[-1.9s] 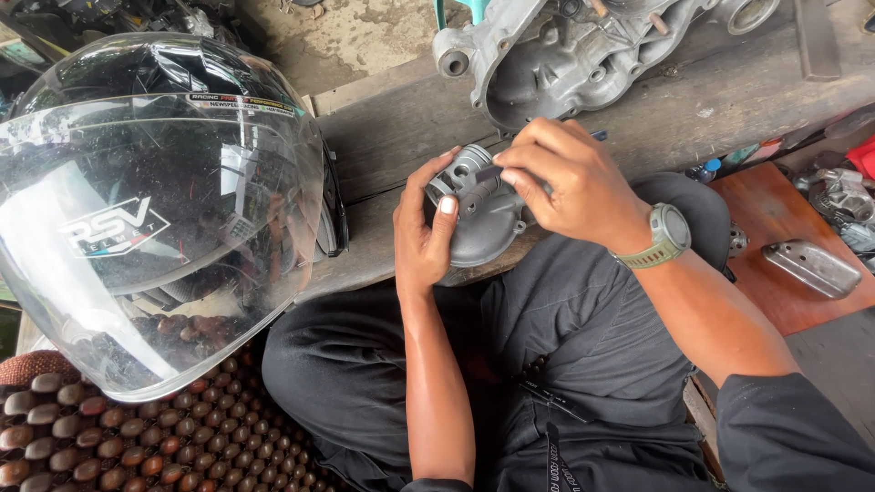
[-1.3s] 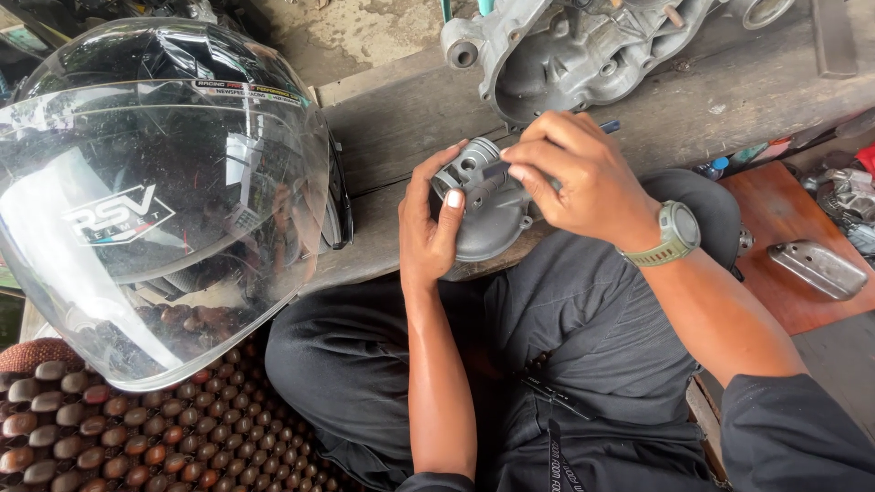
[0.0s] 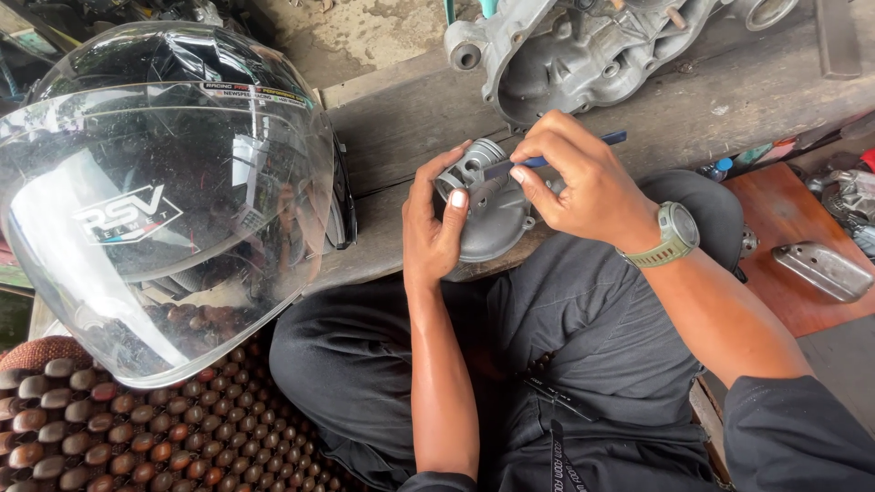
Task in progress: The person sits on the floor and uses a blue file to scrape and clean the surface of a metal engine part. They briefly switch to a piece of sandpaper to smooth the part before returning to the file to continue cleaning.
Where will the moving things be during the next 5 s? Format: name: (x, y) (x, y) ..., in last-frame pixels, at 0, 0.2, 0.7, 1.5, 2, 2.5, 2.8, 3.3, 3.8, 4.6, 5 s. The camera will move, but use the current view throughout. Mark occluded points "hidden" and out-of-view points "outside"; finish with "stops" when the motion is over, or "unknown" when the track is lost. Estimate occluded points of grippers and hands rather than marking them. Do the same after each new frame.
flat blue file: (541, 159) (534, 168) (551, 152) (542, 156) (551, 150) (551, 144) (553, 143) (542, 152) (554, 144) stops

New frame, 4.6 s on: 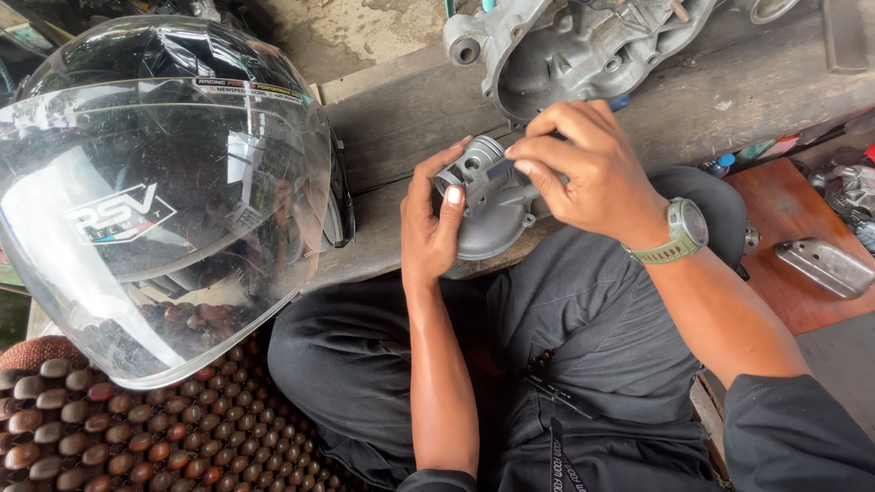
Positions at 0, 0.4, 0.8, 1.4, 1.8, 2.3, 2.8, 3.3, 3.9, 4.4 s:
flat blue file: (555, 137) (553, 140) (544, 150) (548, 143) (555, 138) (546, 145) (546, 147) (555, 137) (547, 144) (543, 151)

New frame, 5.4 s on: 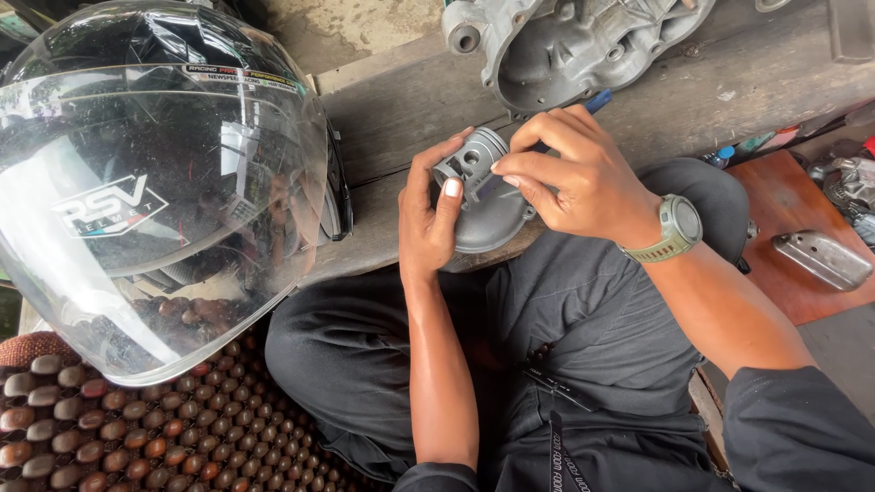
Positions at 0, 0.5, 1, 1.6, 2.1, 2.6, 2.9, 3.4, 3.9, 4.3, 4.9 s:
flat blue file: (540, 146) (555, 133) (543, 141) (543, 143) (549, 138) (551, 135) (551, 134) (541, 147) (549, 139) (540, 148) (540, 148)

